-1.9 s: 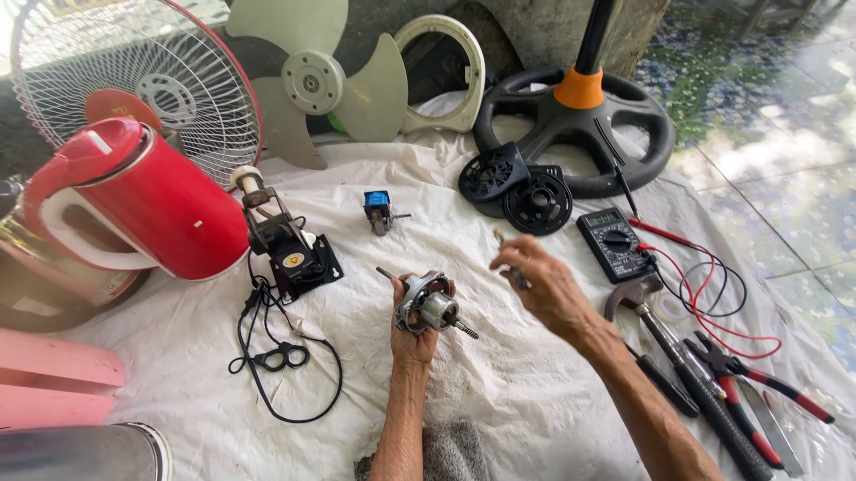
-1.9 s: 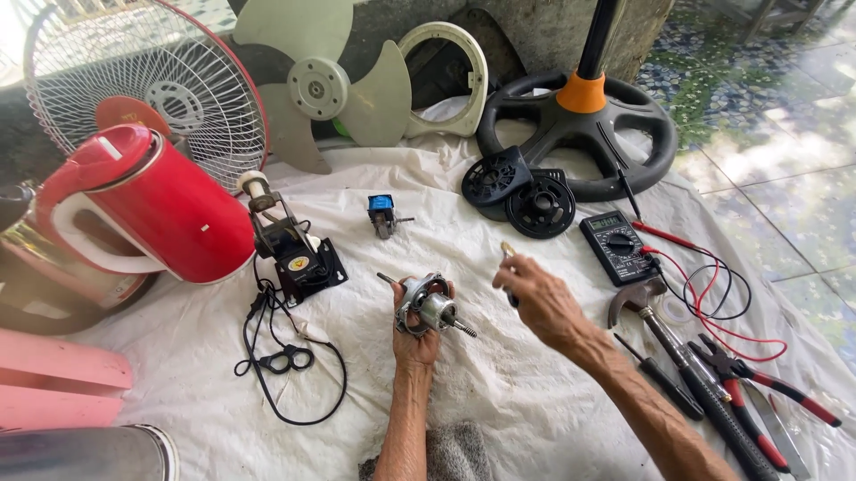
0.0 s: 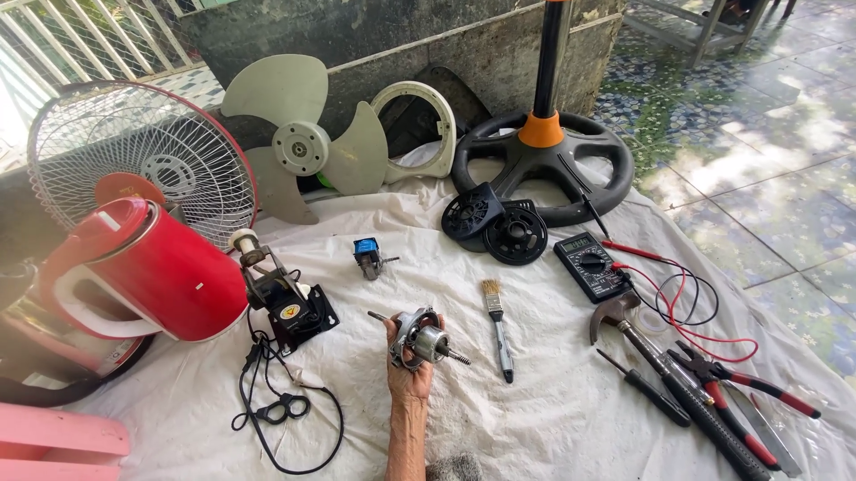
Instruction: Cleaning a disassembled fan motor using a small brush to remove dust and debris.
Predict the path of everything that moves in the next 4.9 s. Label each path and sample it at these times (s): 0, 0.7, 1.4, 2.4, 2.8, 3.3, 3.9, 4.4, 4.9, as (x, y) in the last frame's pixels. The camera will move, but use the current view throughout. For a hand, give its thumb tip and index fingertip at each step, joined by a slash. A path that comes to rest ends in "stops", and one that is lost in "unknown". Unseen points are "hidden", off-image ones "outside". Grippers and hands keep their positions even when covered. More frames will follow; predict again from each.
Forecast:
metal fan motor rotor with shaft: (419, 339) (442, 348) (456, 329) (434, 346) (437, 348) (447, 352) (450, 356) (435, 349) (434, 352)
small black-handled paintbrush: (498, 327) (498, 327) (498, 327) (492, 330) (495, 334) (511, 290) (472, 327) (483, 318) (452, 364)
left hand: (385, 324)/(397, 321) (409, 319)/(430, 323) (419, 324)/(446, 307) (396, 324)/(420, 326) (396, 323)/(419, 326) (410, 322)/(432, 330) (415, 321)/(436, 330) (395, 326)/(417, 328) (399, 325)/(418, 330)
right hand: outside (474, 365)/(462, 393) (483, 357)/(479, 375) (518, 365)/(508, 329) (523, 314)/(518, 298) (511, 289)/(504, 290) (475, 326)/(471, 327) (482, 309)/(478, 316) (459, 375)/(450, 378)

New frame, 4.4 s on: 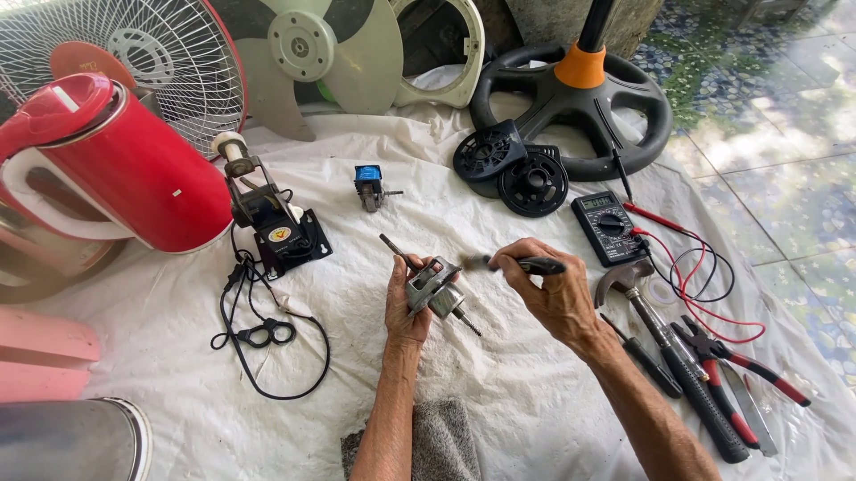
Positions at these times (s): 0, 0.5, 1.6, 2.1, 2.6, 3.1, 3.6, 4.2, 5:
metal fan motor rotor with shaft: (435, 289) (433, 291) (418, 285) (425, 288) (438, 273) (441, 286) (448, 290) (450, 289) (429, 290)
small black-handled paintbrush: (512, 265) (483, 313) (498, 260) (464, 299) (480, 278) (479, 285) (547, 264) (497, 273) (498, 273)
left hand: (396, 260)/(418, 265) (400, 260)/(420, 268) (383, 260)/(403, 263) (386, 257)/(409, 264) (398, 253)/(417, 241) (400, 254)/(427, 261) (411, 253)/(435, 268) (412, 253)/(435, 267) (389, 257)/(412, 269)
right hand: (502, 255)/(496, 262) (472, 322)/(460, 324) (490, 253)/(484, 255) (443, 315)/(460, 335) (467, 298)/(473, 294) (480, 295)/(482, 295) (519, 264)/(506, 270) (479, 274)/(476, 283) (494, 261)/(490, 281)

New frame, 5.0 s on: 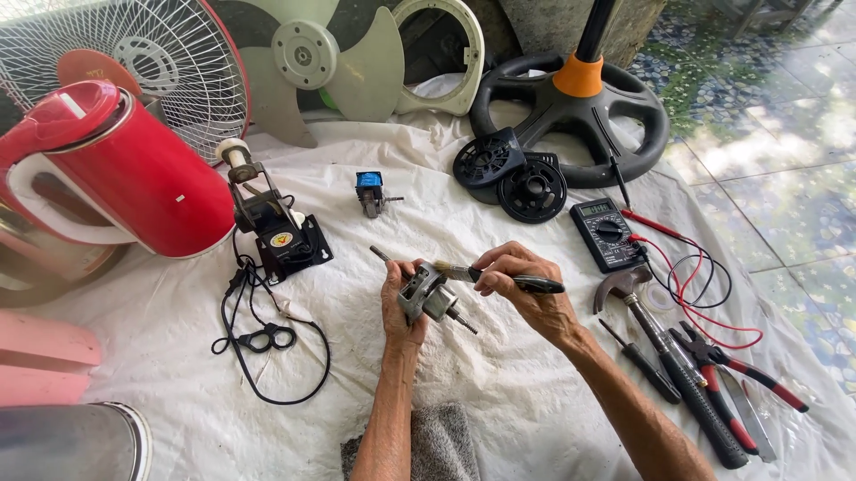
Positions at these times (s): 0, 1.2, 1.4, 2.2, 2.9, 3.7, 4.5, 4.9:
metal fan motor rotor with shaft: (427, 294) (426, 295) (424, 295) (451, 339) (468, 290) (469, 299) (457, 286) (454, 286)
small black-handled paintbrush: (495, 278) (527, 282) (480, 289) (467, 256) (504, 230) (516, 266) (510, 255) (527, 238)
left hand: (387, 261)/(410, 273) (384, 264)/(408, 277) (381, 264)/(405, 275) (445, 280)/(460, 300) (463, 310)/(457, 252) (466, 318)/(463, 269) (451, 286)/(454, 265) (451, 282)/(447, 261)
right hand: (491, 266)/(487, 285) (500, 267)/(508, 290) (475, 287)/(476, 296) (428, 275)/(441, 283) (471, 228)/(476, 242) (502, 243)/(501, 272) (490, 247)/(497, 260) (506, 228)/(506, 251)

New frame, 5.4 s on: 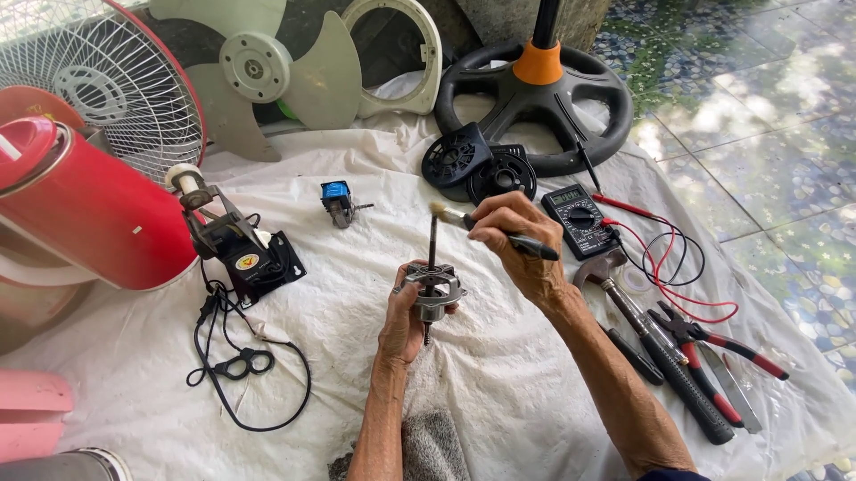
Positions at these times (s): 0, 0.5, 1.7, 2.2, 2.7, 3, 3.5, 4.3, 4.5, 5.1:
metal fan motor rotor with shaft: (431, 289) (410, 285) (411, 286) (409, 286) (404, 282) (409, 282) (405, 274) stops
small black-handled paintbrush: (492, 231) (461, 236) (465, 242) (466, 273) stops
left hand: (409, 282)/(424, 263) (368, 276)/(420, 262) (370, 273)/(411, 261) (372, 273)/(411, 259) (364, 271)/(405, 257) (368, 271)/(406, 257) (364, 270)/(403, 255) (374, 270)/(400, 253) (372, 272)/(407, 255) (369, 272)/(413, 255)
right hand: (470, 230)/(470, 239) (451, 253)/(449, 248) (446, 242)/(446, 242) (449, 252)/(454, 221) (454, 250)/(460, 220) stops

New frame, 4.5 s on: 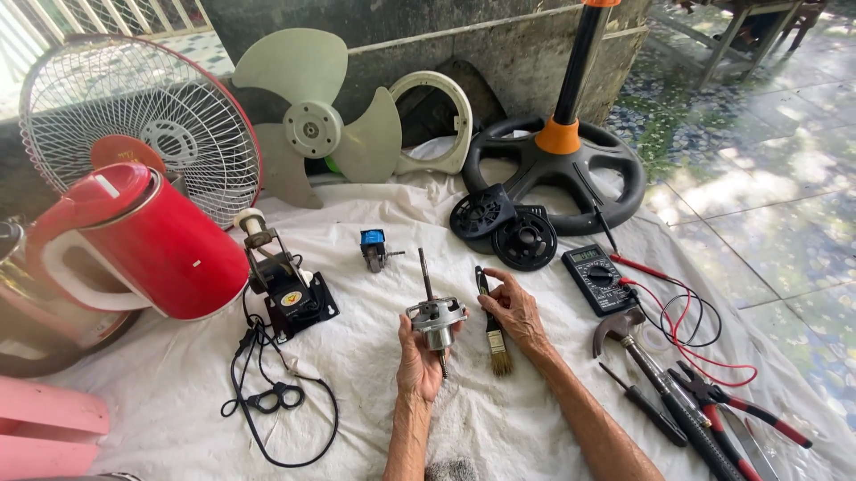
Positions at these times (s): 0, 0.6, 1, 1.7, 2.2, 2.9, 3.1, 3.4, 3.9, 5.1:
metal fan motor rotor with shaft: (435, 319) (435, 319) (438, 320) (438, 319) (435, 318) (449, 325) (444, 322) (451, 322) (453, 321) (432, 308)
left hand: (403, 316)/(434, 302) (400, 316)/(440, 302) (402, 316)/(443, 304) (403, 318)/(442, 303) (413, 319)/(422, 305) (435, 317)/(429, 307) (427, 314)/(423, 307) (441, 316)/(431, 308) (440, 317)/(431, 304) (401, 314)/(417, 298)
right hand: (482, 298)/(485, 272) (482, 299)/(484, 274) (481, 299)/(483, 274) (481, 300)/(483, 274) (481, 300)/(483, 274) (480, 300)/(482, 274) (481, 300)/(483, 275) (480, 298)/(483, 274) (479, 299)/(481, 274) (474, 303)/(472, 293)

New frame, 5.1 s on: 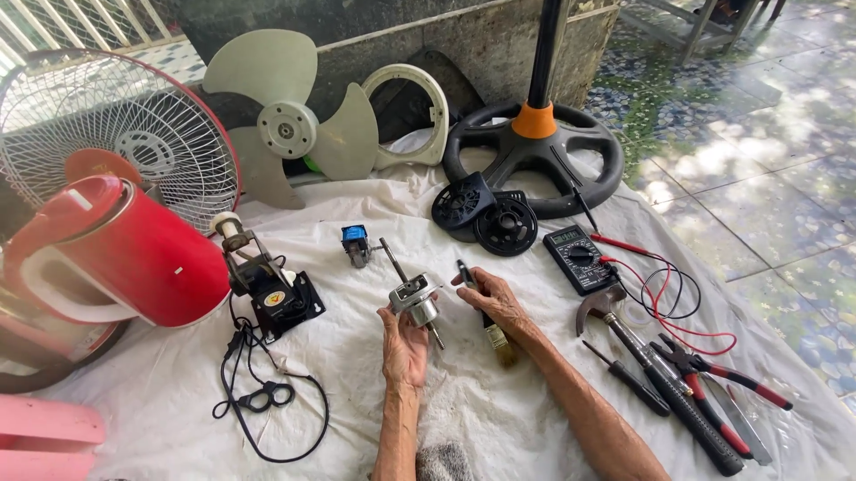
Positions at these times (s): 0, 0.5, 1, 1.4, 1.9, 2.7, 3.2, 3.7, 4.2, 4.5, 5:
small black-handled paintbrush: (486, 315) (473, 339) (481, 324) (483, 318) (480, 319) (483, 316) (484, 317) (485, 320) (483, 317) (484, 318) (496, 262)
left hand: (384, 308)/(400, 291) (372, 306)/(386, 290) (395, 303)/(392, 295) (421, 308)/(400, 288) (420, 307)/(400, 292) (441, 314)/(405, 289) (440, 313)/(403, 287) (449, 316)/(400, 284) (442, 311)/(400, 287) (431, 309)/(400, 293) (434, 310)/(394, 294)
right hand: (456, 292)/(454, 282) (437, 341)/(438, 335) (452, 298)/(451, 306) (461, 284)/(455, 298) (454, 289)/(449, 290) (461, 283)/(467, 296) (462, 282)/(468, 296) (465, 279)/(462, 296) (462, 278)/(458, 294) (471, 272)/(456, 290) (519, 236)/(504, 249)

